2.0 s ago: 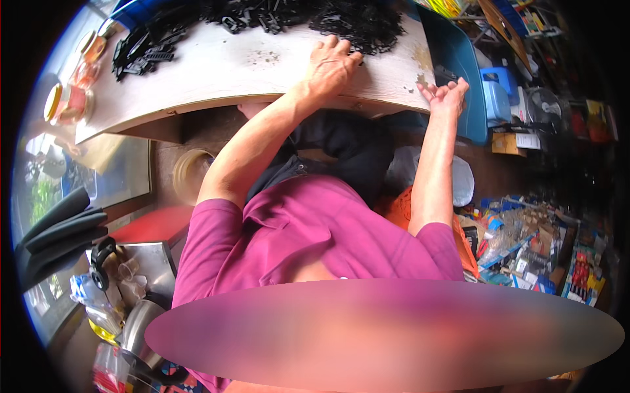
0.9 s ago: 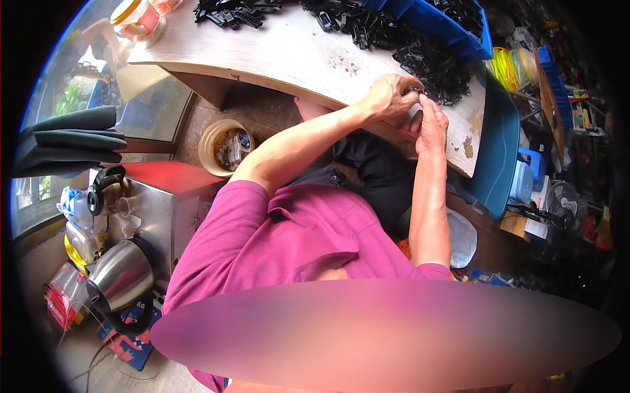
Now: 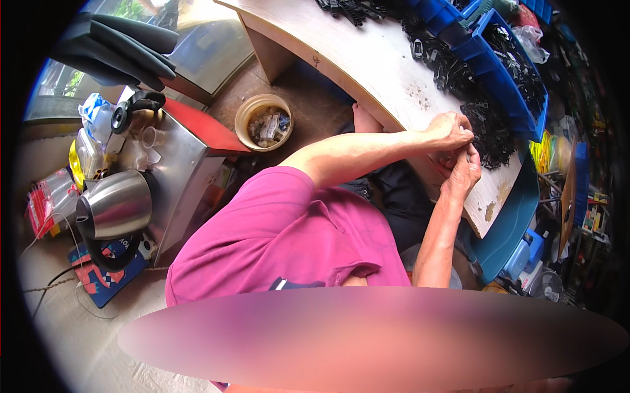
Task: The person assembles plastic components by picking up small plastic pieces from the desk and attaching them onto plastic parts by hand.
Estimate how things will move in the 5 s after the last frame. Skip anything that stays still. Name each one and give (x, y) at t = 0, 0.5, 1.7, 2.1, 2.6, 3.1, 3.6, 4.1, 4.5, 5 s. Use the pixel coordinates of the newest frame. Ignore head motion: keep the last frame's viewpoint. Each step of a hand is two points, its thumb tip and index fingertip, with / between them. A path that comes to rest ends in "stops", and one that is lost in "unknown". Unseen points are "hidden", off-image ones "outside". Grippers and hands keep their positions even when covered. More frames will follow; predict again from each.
small black forked plastic clip: (470, 143) (470, 143) (461, 143) (459, 144) (458, 142) (458, 142) (453, 124) (443, 125) hidden hidden
long black plastic housing: hidden hidden hidden hidden (400, 65) (390, 53) (436, 114) (435, 119) (432, 121) (420, 104)
left hand: (468, 136)/(466, 134) (468, 136)/(469, 133) (419, 81)/(427, 69) (374, 40)/(389, 33) (388, 61)/(405, 53) (384, 55)/(385, 45) (435, 122)/(439, 111) (435, 127)/(441, 114) (438, 118)/(436, 117) (425, 110)/(424, 99)
right hand: (462, 140)/(462, 142) (460, 140)/(463, 144) (470, 148)/(466, 151) (466, 147)/(463, 152) (465, 146)/(462, 149) (466, 147)/(463, 151) (465, 130)/(459, 133) (451, 127)/(448, 133) (444, 123)/(445, 129) (441, 112)/(442, 118)

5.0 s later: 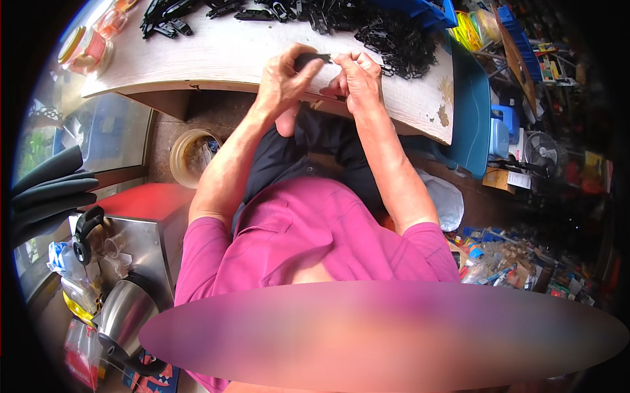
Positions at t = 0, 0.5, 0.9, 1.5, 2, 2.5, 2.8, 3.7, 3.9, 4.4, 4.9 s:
long black plastic housing: (311, 60) (287, 38) (284, 37) (295, 32) (304, 35) (303, 33) (312, 40) (321, 51) stops
small black plastic cover piece: hidden hidden hidden (316, 37) (325, 37) (321, 40) (325, 53) (331, 43) (332, 43) (335, 43) hidden
left hand: (319, 62)/(313, 53) (292, 42)/(285, 35) (287, 41)/(280, 33) (304, 33)/(297, 27) (310, 42)/(303, 32) (309, 40)/(304, 28) (313, 46)/(312, 35) (319, 60)/(318, 47) (320, 61)/(320, 49) (325, 52)/(323, 51) (319, 49)/(317, 51)
right hand: (336, 54)/(341, 59) (314, 26)/(319, 31) (316, 26)/(318, 31) (323, 45)/(323, 49) (318, 48)/(317, 51) (315, 49)/(317, 49) (331, 44)/(332, 51) (346, 39)/(339, 43) (345, 41)/(339, 44) (344, 47)/(335, 49) (341, 48)/(329, 62)

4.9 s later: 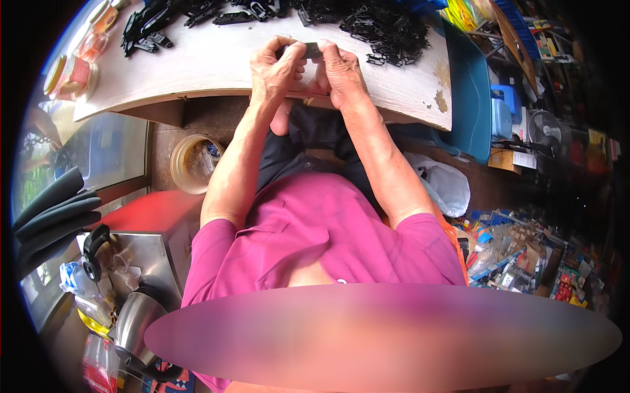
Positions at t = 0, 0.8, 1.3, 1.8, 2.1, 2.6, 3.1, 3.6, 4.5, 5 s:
long black plastic housing: (306, 50) (444, 78) hidden hidden hidden hidden hidden hidden hidden hidden
small black forked plastic clip: hidden hidden (380, 67) (367, 69) (369, 70) (364, 61) (349, 61) (348, 63) hidden hidden
long black plastic housing: (232, 18) (232, 18) (232, 18) (232, 18) (224, 28) (272, 44) (331, 62) (333, 63) (287, 46) (291, 45)
left hand: (301, 45)/(300, 47) (368, 63)/(363, 50) (374, 75)/(369, 67) (296, 32)/(282, 16) (244, 32)/(235, 22) (275, 49)/(269, 37) (334, 70)/(332, 59) (332, 71)/(332, 59) (295, 47)/(290, 41) (297, 51)/(289, 39)
right hand: (323, 41)/(313, 57) (458, 88)/(441, 97) (399, 66)/(394, 69) (379, 68)/(377, 71) (380, 66)/(378, 69) (377, 59)/(375, 65) (361, 54)/(362, 60) (356, 57)/(359, 63) (323, 29)/(328, 31) (311, 18)/(315, 18)

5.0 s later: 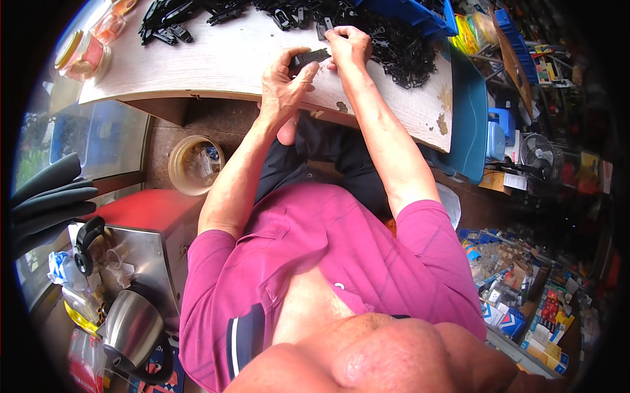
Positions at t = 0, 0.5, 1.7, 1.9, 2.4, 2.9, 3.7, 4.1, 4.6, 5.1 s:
long black plastic housing: (310, 58) (306, 53) (322, 73) (333, 80) (431, 95) hidden hidden hidden hidden hidden
small black plastic cover piece: (324, 29) (347, 55) hidden hidden hidden hidden hidden hidden hidden hidden
small black forked plastic clip: hidden hidden hidden hidden hidden (365, 58) (380, 72) (363, 69) (362, 74) (360, 74)
long black plastic housing: hidden hidden hidden hidden hidden hidden hidden hidden (240, 27) (280, 41)
left hand: (315, 65)/(309, 52) (311, 58)/(304, 47) (320, 64)/(319, 68) (332, 70)/(331, 75) (370, 64)/(372, 52) (364, 66)/(359, 57) (376, 72)/(369, 73) (343, 59)/(338, 52) (251, 29)/(242, 17) (272, 56)/(280, 48)
right hand: (329, 33)/(332, 34) (361, 50)/(359, 65) (340, 65)/(333, 81) (349, 70)/(337, 83) (445, 99)/(434, 119) (431, 95)/(425, 97) (379, 78)/(376, 76) (373, 76)/(372, 77) stops

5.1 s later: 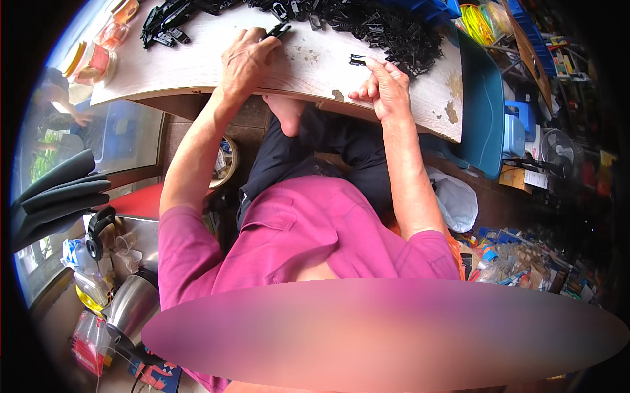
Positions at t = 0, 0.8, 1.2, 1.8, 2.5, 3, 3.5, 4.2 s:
long black plastic housing: (276, 33) (284, 45) (309, 50) (334, 62) (331, 61) (330, 63) (288, 49) (277, 41)
left hand: (269, 49)/(277, 40) (282, 53)/(277, 41) (313, 57)/(309, 46) (332, 69)/(331, 53) (331, 68)/(330, 52) (334, 60)/(333, 57) (298, 51)/(291, 44) (286, 44)/(277, 36)
right hand: (370, 60)/(369, 66) (370, 61)/(370, 67) (367, 56)/(365, 63) (354, 56)/(354, 63) (347, 53)/(348, 63) (345, 56)/(346, 64) (329, 37)/(337, 39) (316, 30)/(327, 33)

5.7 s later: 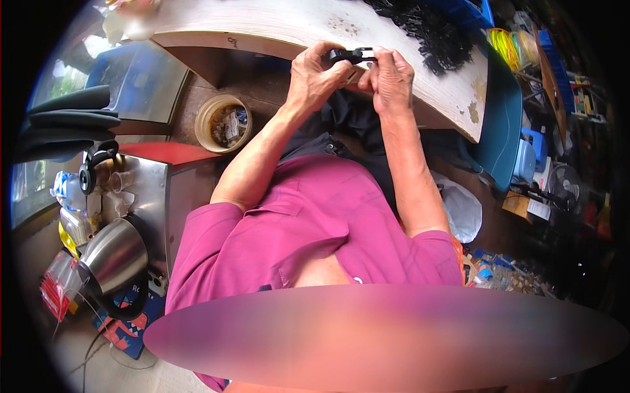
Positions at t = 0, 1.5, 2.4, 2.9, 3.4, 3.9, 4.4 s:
long black plastic housing: (344, 56) (366, 80) (378, 87) (459, 91) hidden hidden hidden
left hand: (347, 64)/(343, 53) (369, 76)/(365, 79) (366, 72)/(375, 83) (408, 45)/(407, 32) (404, 36)/(402, 33) (410, 62)/(412, 54) (361, 9)/outside
right hand: (380, 47)/(376, 60) (389, 79)/(373, 88) (397, 86)/(384, 92) (472, 100)/(460, 113) (481, 102)/(472, 103) (431, 60)/(429, 63) (417, 61)/(415, 67)

